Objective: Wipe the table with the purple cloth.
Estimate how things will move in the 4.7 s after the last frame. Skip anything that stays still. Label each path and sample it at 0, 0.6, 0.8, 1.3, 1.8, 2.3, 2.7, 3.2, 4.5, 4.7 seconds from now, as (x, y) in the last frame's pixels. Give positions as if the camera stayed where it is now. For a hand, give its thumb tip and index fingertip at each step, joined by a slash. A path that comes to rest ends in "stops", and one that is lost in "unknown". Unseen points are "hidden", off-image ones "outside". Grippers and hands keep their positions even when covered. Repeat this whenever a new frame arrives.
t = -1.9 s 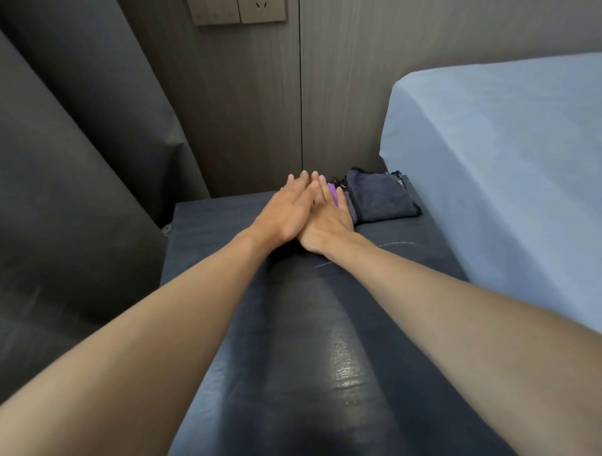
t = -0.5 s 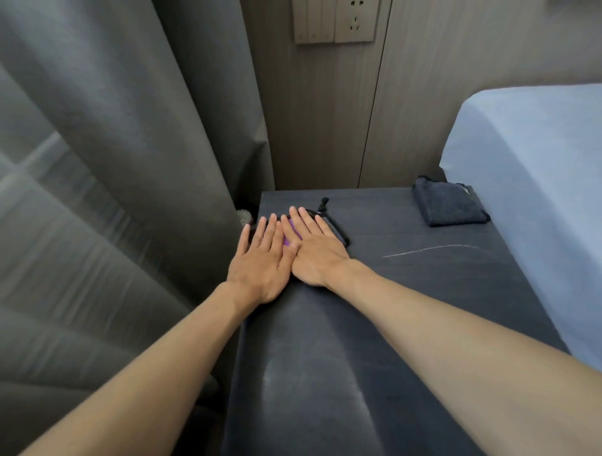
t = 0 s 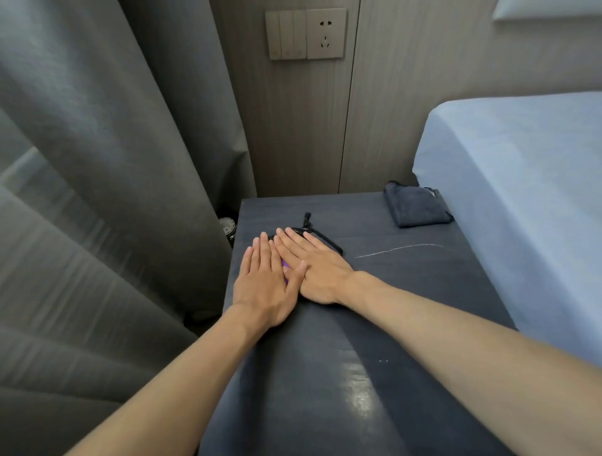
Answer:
purple and gray cloth with black trim: (292, 262) (381, 262) (399, 263) (437, 266) (444, 266) (446, 272) (420, 292) (366, 301) (256, 318) (252, 324)
left hand: (302, 264)/(271, 235) (410, 267)/(361, 233) (428, 267)/(379, 231) (461, 269)/(422, 233) (462, 269)/(439, 234) (460, 275)/(455, 246) (423, 290)/(438, 266) (368, 302)/(383, 272) (250, 335)/(240, 288) (254, 344)/(230, 298)
right hand: (284, 264)/(276, 236) (371, 263)/(364, 233) (393, 262)/(382, 232) (433, 262)/(423, 231) (435, 266)/(443, 232) (439, 272)/(466, 246) (411, 285)/(454, 271) (357, 294)/(399, 278) (243, 326)/(244, 283) (240, 334)/(236, 292)

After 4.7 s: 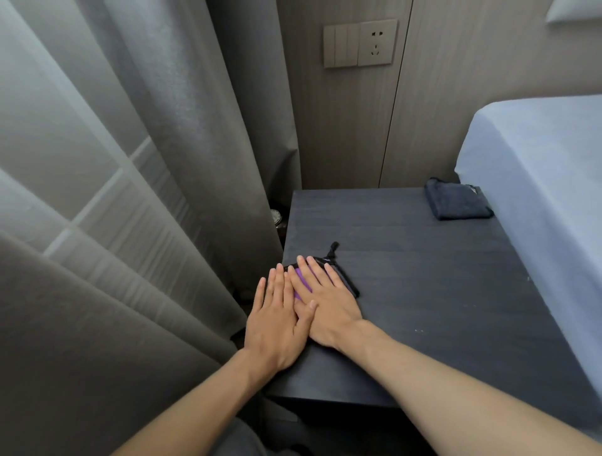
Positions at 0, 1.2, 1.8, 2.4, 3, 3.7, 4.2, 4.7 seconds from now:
purple and gray cloth with black trim: (306, 289) (373, 310) (441, 311) (518, 307) (522, 338) (462, 359) (394, 353) (318, 351)
left hand: (309, 301)/(287, 268) (404, 323)/(340, 298) (477, 329)/(405, 288) (546, 325)/(493, 273) (535, 349)/(524, 299) (472, 375)/(469, 319) (405, 371)/(392, 316) (325, 375)/(303, 323)
right hand: (296, 295)/(291, 264) (366, 319)/(348, 291) (429, 318)/(411, 286) (511, 314)/(498, 271) (504, 329)/(527, 310) (451, 358)/(474, 335) (385, 353)/(399, 320) (305, 360)/(310, 317)

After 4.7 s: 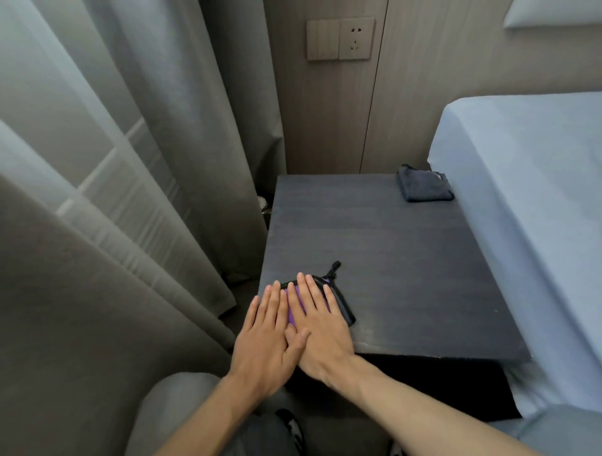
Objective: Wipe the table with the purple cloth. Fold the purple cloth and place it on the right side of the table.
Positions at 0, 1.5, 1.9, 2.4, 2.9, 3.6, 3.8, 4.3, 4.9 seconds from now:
purple and gray cloth with black trim: (299, 310) (464, 341) (483, 320) (474, 279) (461, 168) (414, 134) (392, 160) (401, 91) (387, 108)
left hand: (305, 326)/(286, 288) (496, 363)/(449, 312) (500, 302)/(470, 288) (468, 253)/(460, 254) (470, 157)/(461, 144) (399, 68)/(372, 89) (384, 79)/(352, 87) (328, 67)/(321, 16) (333, 96)/(290, 44)
right hand: (288, 319)/(292, 284) (459, 345)/(451, 311) (486, 304)/(478, 273) (480, 256)/(480, 251) (490, 136)/(494, 128) (472, 71)/(458, 93) (474, 143)/(442, 141) (493, 10)/(460, 34) (464, 69)/(459, 60)

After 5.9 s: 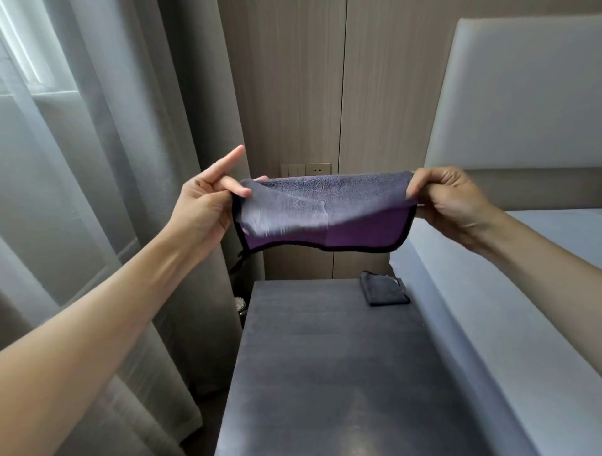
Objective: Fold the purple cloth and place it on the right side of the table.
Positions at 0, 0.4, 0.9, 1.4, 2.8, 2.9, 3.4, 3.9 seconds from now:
purple and gray cloth with black trim: (325, 212) (334, 222) (356, 249) (337, 251) (333, 221) (329, 221) (346, 261) (345, 288)
left hand: (235, 207)/(248, 156) (259, 217)/(263, 176) (336, 242)/(354, 249) (334, 234)/(349, 222) (311, 172)/(305, 185) (309, 170)/(300, 182) (333, 250)/(326, 243) (334, 279)/(328, 268)
right hand: (406, 203)/(404, 198) (396, 186)/(417, 194) (355, 195)/(336, 141) (370, 192)/(372, 182) (365, 167)/(377, 183) (346, 182)/(352, 186) (356, 242)/(356, 242) (347, 275)/(356, 275)

